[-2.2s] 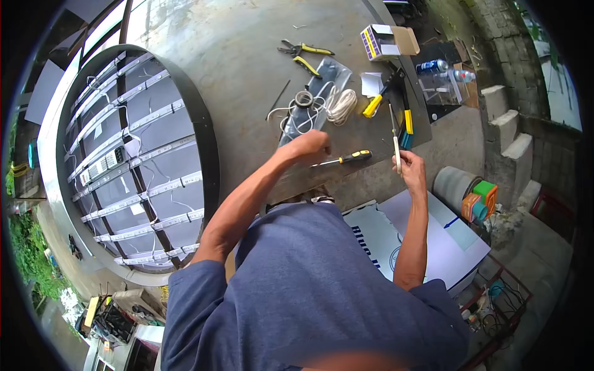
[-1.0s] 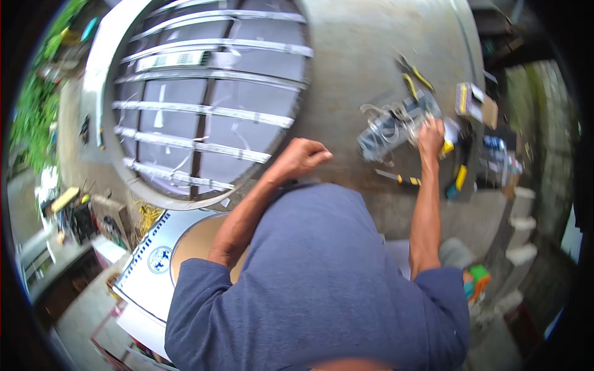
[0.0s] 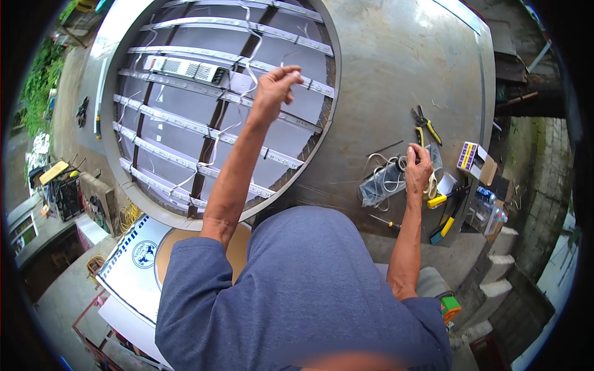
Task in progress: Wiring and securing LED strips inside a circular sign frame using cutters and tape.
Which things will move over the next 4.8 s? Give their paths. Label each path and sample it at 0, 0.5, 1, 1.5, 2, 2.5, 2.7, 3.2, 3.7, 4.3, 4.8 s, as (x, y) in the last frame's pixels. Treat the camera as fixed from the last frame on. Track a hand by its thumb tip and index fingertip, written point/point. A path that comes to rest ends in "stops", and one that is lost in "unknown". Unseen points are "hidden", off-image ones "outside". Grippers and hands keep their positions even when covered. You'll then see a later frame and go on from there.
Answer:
yellow-handled wire stripper: (423, 124) (423, 124) (428, 112) (403, 59) (308, 37) (304, 40) (302, 38) (301, 36) (305, 37) (301, 35) (297, 35)
cream-handled scissors: (417, 160) (425, 176) stops
left hand: (298, 73)/(300, 71) (288, 42)/(287, 46) (292, 33)/(281, 23) (310, 36)/(306, 32) (310, 33)/(309, 30) stops
right hand: (411, 148)/(412, 145) (421, 141)/(431, 130) (430, 124)/(430, 125) (425, 80)/(407, 78) (321, 37)/(315, 54) (320, 39)/(320, 57) (322, 37)/(319, 55) (316, 40)/(325, 59) stops

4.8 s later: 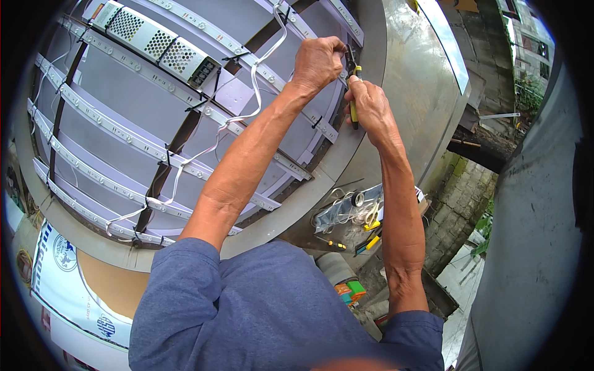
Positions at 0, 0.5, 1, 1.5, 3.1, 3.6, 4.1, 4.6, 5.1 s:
yellow-handled wire stripper: (354, 72) (356, 71) (356, 74) (359, 78) (369, 79) (364, 76) (364, 72) (389, 86) (377, 122)
left hand: (340, 51)/(344, 47) (342, 49)/(342, 45) (342, 51)/(341, 49) (342, 50)/(342, 49) (340, 50)/(341, 45) (339, 51)/(338, 44) (340, 50)/(342, 44) (343, 50)/(341, 42) (336, 45)/(335, 39)
right hand: (353, 76)/(348, 100) (353, 76)/(349, 99) (355, 81)/(351, 105) (367, 77)/(351, 92) (360, 75)/(356, 100) (363, 71)/(358, 95) (364, 64)/(365, 90) (396, 89)/(383, 106) (365, 120)/(374, 127)

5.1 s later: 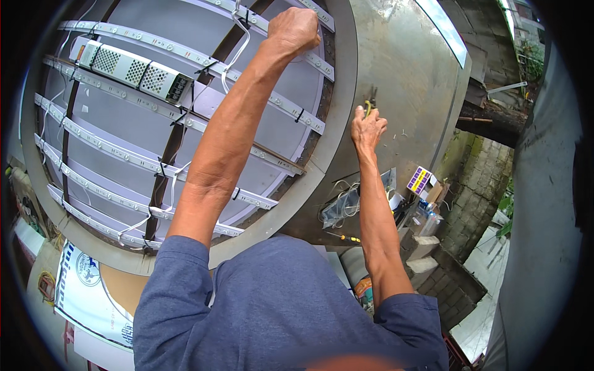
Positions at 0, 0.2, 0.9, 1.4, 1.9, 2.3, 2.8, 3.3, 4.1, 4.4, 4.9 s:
yellow-handled wire stripper: (370, 108) (364, 104) (362, 107) (362, 107) (362, 107) (362, 107) (369, 104) (400, 84) (283, 63) stops
left hand: (311, 37)/(309, 31) (306, 36)/(306, 30) (309, 38)/(311, 31) (305, 38)/(306, 32) (319, 39)/(318, 35) (315, 42)/(315, 38) (314, 44)/(309, 42) (316, 43)/(315, 43) (321, 44)/(321, 40) stops
right hand: (360, 108)/(371, 114) (361, 101)/(373, 104) (320, 44)/(323, 36) (326, 50)/(326, 48) (387, 80)/(398, 72) (349, 129)/(375, 124) (341, 123)/(364, 123) (419, 109)/(402, 108) (345, 55)/(352, 80) (340, 50)/(350, 76) (339, 52)/(349, 78)

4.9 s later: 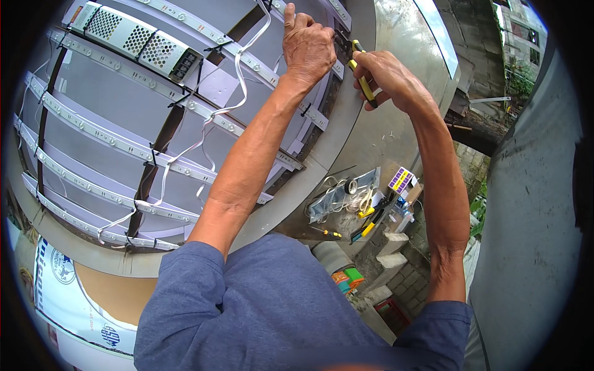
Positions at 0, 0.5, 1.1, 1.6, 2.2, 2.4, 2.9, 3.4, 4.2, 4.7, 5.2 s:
yellow-handled wire stripper: (356, 58) (355, 53) (353, 54) (352, 57) (349, 62) (347, 63) (352, 58) (347, 63) (406, 100) (367, 108) (367, 108)
right hand: (357, 53)/(360, 79) (353, 54)/(360, 84) (352, 55)/(362, 84) (352, 65)/(362, 82) (351, 62)/(341, 76) (351, 62)/(340, 79) (347, 66)/(345, 87) (352, 63)/(338, 75) (407, 113)/(387, 117) (370, 97)/(381, 102) (339, 40)/(337, 37)

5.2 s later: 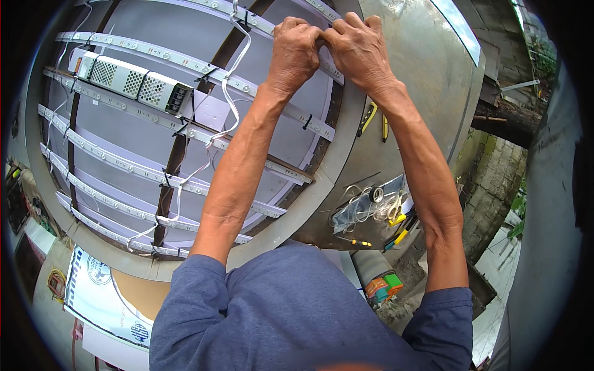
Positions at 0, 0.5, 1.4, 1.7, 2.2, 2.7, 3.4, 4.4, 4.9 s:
left hand: (321, 39)/(320, 37) (306, 24)/(309, 13) (187, 249)/(182, 248) (193, 259)/(189, 256) (201, 246)/(198, 243) (210, 230)/(207, 226) (215, 228)/(213, 224) (222, 223)/(222, 219) (275, 259)/(274, 252)
right hand: (332, 42)/(329, 39) (422, 84)/(423, 80) (330, 78)/(323, 62) (337, 67)/(340, 58) (321, 69)/(324, 61) (318, 76)/(316, 67) (308, 65)/(318, 57) (301, 80)/(312, 80) (406, 125)/(407, 122)

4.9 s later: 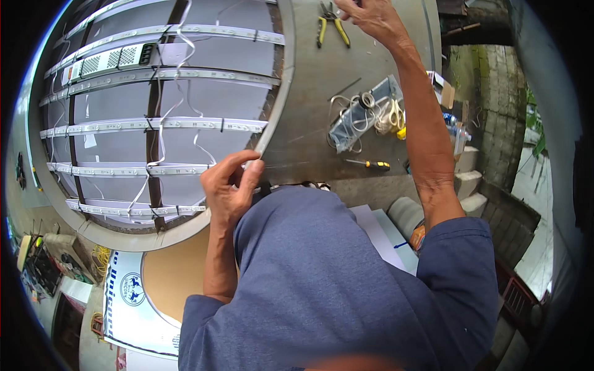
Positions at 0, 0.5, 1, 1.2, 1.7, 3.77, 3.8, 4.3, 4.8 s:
loose length of white wire: (349, 117) (354, 127) (353, 128) (357, 129) outside outside outside outside outside
left hand: (258, 161)/(256, 155) (326, 121)/(319, 119) (351, 120)/(346, 123) (352, 99)/(355, 103) (174, 12)/(176, 6) (139, 70)/(138, 71) (139, 71)/(138, 72) (126, 90)/(124, 91) (188, 140)/(187, 133)
right hand: (344, 7)/(346, 7) (355, 134)/(352, 129) (351, 136)/(349, 133) (369, 130)/(361, 127) outside outside outside outside outside

